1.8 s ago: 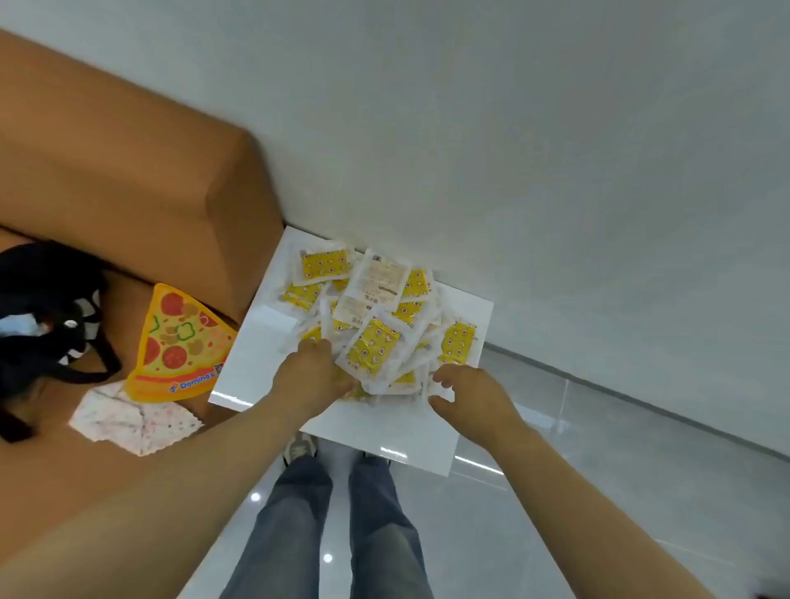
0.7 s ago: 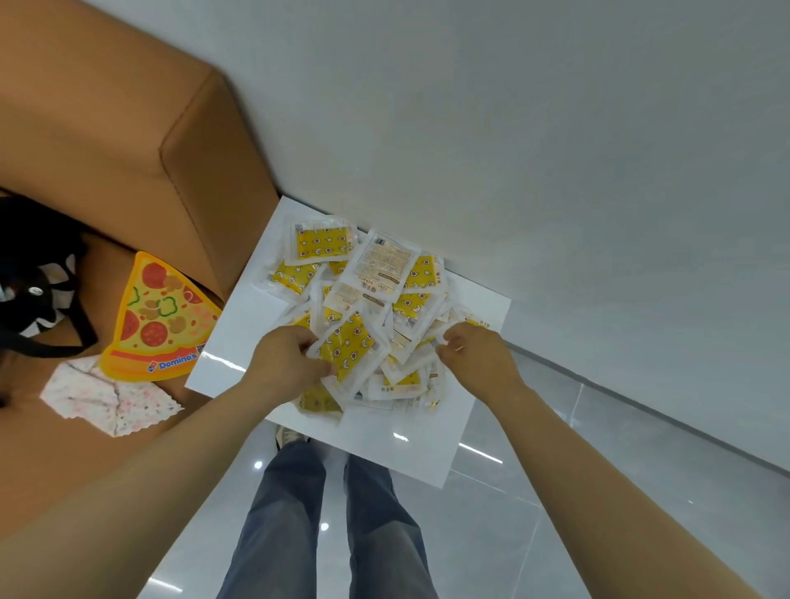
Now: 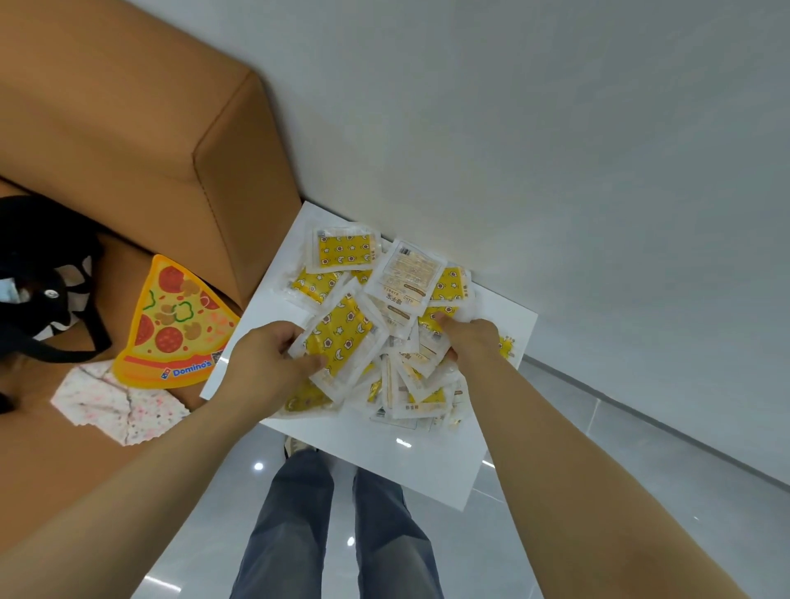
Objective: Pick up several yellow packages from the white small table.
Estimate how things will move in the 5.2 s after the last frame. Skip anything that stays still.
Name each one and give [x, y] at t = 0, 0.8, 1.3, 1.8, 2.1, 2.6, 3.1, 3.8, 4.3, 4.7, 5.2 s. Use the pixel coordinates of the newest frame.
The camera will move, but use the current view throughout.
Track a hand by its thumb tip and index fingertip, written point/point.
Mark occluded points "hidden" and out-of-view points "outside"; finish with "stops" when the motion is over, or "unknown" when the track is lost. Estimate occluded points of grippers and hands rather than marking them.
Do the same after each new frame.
bunch of yellow packages: [337, 341] [359, 348] [583, 590] hidden hidden hidden hidden hidden hidden hidden hidden
bunch of yellow packages: [438, 321] [490, 390] outside hidden hidden hidden hidden hidden hidden hidden hidden
left hand: [326, 348]/[317, 341] [334, 360]/[329, 352] [465, 535]/[445, 548] unknown
right hand: [431, 310]/[446, 325] [513, 388]/[538, 397] outside unknown

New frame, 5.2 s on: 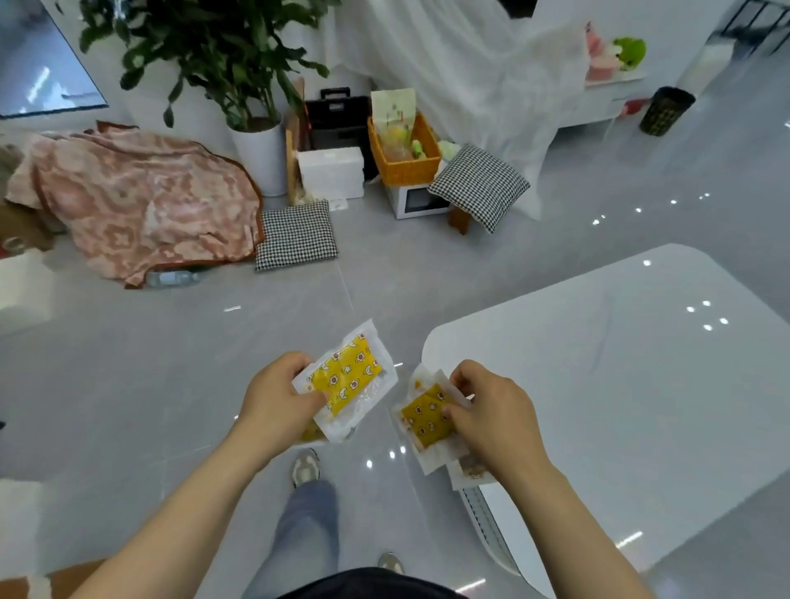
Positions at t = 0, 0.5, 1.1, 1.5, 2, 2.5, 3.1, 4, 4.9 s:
bunch of yellow packages: [346, 380] [359, 239] [452, 176] [487, 152] [524, 121] [597, 121] [654, 154] [609, 254] [599, 291]
bunch of yellow packages: [432, 421] [411, 286] [488, 208] [510, 180] [528, 143] [594, 144] [630, 155] [579, 230] [557, 251]
left hand: [321, 395]/[321, 382] [340, 232]/[341, 219] [439, 162]/[441, 156] [480, 138]/[484, 131] [519, 104]/[525, 104] [594, 107]/[600, 102] [659, 140]/[667, 138] [614, 243]/[619, 247] [610, 283]/[623, 291]
right hand: [449, 404]/[451, 391] [431, 280]/[432, 270] [504, 205]/[508, 199] [524, 182]/[531, 176] [540, 146]/[547, 142] [604, 148]/[613, 145] [632, 159]/[639, 157] [577, 233]/[577, 232] [557, 252]/[556, 249]

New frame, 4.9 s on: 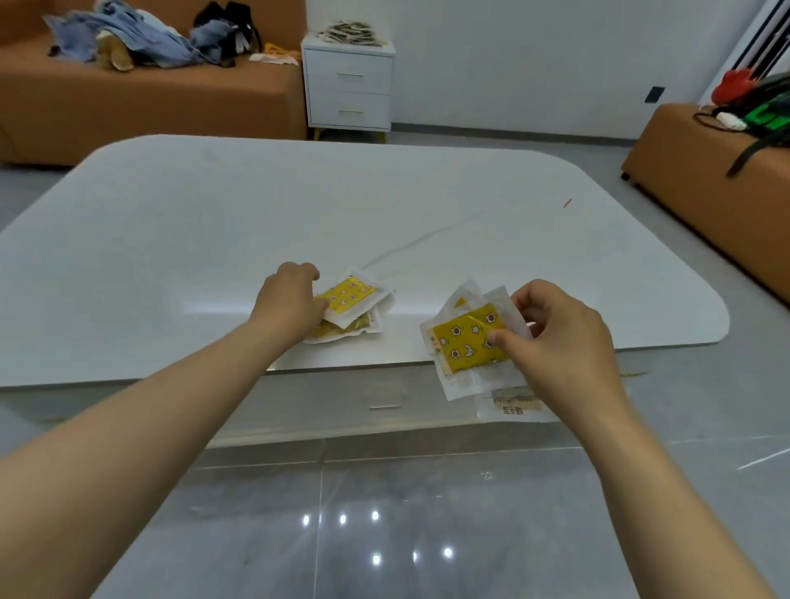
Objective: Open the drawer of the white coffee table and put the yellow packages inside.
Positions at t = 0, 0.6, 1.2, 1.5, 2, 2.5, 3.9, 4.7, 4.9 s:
bunch of yellow packages: [347, 305] [341, 307] [341, 307] [341, 307] [341, 307] [341, 307] [341, 307] [354, 304] [359, 318]
bunch of yellow packages: [474, 346] [468, 431] [470, 440] [474, 447] [475, 449] [471, 400] [444, 453] [444, 461] [444, 461]
white coffee table drawer: [380, 399] [380, 399] [385, 409] [388, 447] [388, 482] [382, 495] [401, 529] stops
left hand: [322, 296]/[313, 270] [370, 427]/[368, 406] [373, 437]/[374, 417] [391, 515]/[383, 464] [374, 470]/[358, 431] [381, 473]/[354, 458] [381, 505]/[351, 483] [345, 319]/[342, 307] [346, 331]/[344, 325]
right hand: [489, 330]/[507, 320] [480, 421]/[492, 409] [488, 430]/[493, 415] [492, 438]/[502, 421] [488, 448]/[507, 429] [482, 395]/[500, 380] [450, 438]/[452, 410] [430, 440]/[420, 400] [434, 440]/[424, 398]

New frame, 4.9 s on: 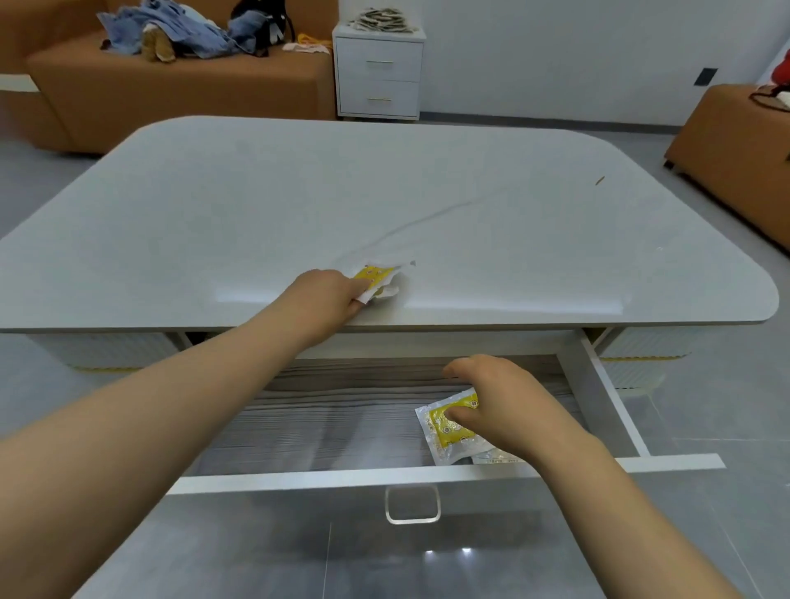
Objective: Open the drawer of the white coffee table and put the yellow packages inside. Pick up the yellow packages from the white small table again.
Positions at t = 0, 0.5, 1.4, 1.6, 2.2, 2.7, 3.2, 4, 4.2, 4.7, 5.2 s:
bunch of yellow packages: [375, 280] [363, 403] [357, 436] [351, 436] [351, 436] [351, 436] hidden hidden hidden hidden hidden
left hand: [361, 291]/[361, 287] [344, 414]/[362, 402] [356, 443]/[343, 417] [358, 428]/[354, 403] [428, 281]/[430, 265] unknown
right hand: [445, 398]/[437, 359] [460, 427]/[454, 385] [463, 494]/[465, 476] [472, 466]/[469, 449] [544, 306]/[528, 291] unknown

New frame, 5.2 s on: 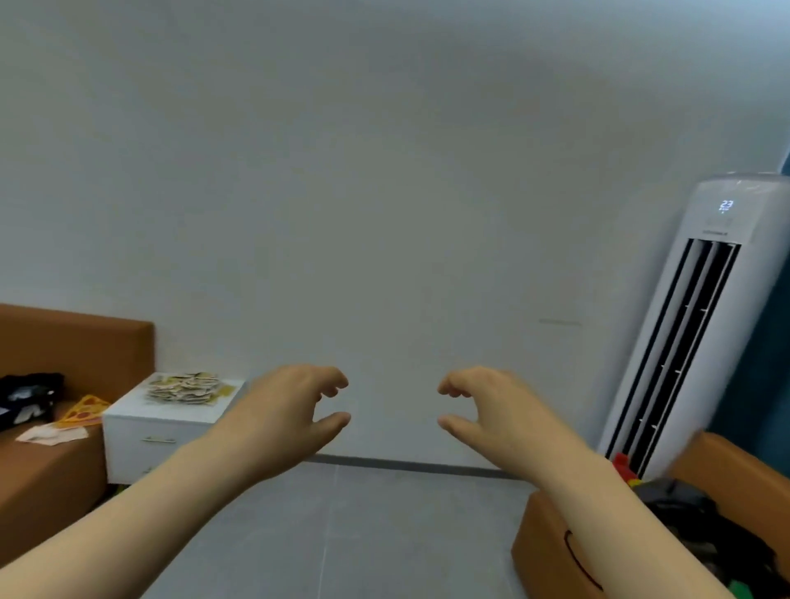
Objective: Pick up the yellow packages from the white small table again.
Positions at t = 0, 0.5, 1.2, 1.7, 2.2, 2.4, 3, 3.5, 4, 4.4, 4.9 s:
bunch of packages with white printed backs showing: hidden hidden [188, 374] [188, 374] [188, 374] [188, 374] [188, 374] [189, 374] [188, 373] [185, 371] [183, 343]
bunch of yellow and white packages: hidden hidden hidden [206, 375] [206, 375] [206, 375] [206, 375] [206, 374] [206, 373] [208, 367] [210, 337]
left hand: [354, 410]/[354, 377] [257, 336]/[255, 323] [182, 308]/[178, 302] [158, 309]/[156, 307] [161, 311]/[158, 313] [163, 319]/[161, 321] [177, 351]/[165, 358] [188, 363]/[165, 379] [186, 370]/[175, 371] [180, 367]/[175, 367] [176, 340]/[170, 341]
right hand: [437, 411]/[434, 382] [313, 327]/[311, 317] [236, 301]/[233, 297] [213, 305]/[213, 304] [211, 315]/[212, 315] [211, 321]/[213, 323] [208, 351]/[216, 356] [210, 370]/[220, 379] [206, 371]/[212, 373] [211, 365]/[215, 367] [215, 337]/[218, 336]

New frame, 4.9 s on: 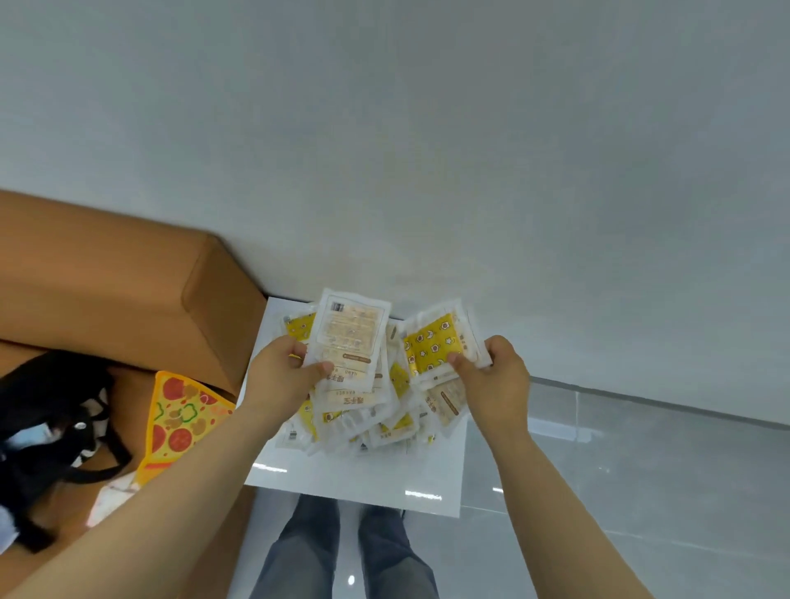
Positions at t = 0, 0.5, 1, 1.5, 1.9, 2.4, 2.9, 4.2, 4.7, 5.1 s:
bunch of packages with white printed backs showing: [349, 354] [412, 304] hidden hidden hidden hidden hidden hidden hidden hidden
bunch of yellow and white packages: [441, 351] [694, 372] hidden hidden hidden hidden hidden hidden hidden hidden
left hand: [330, 363]/[310, 364] [372, 324]/[330, 328] unknown
right hand: [455, 351]/[476, 363] [723, 376]/outside unknown

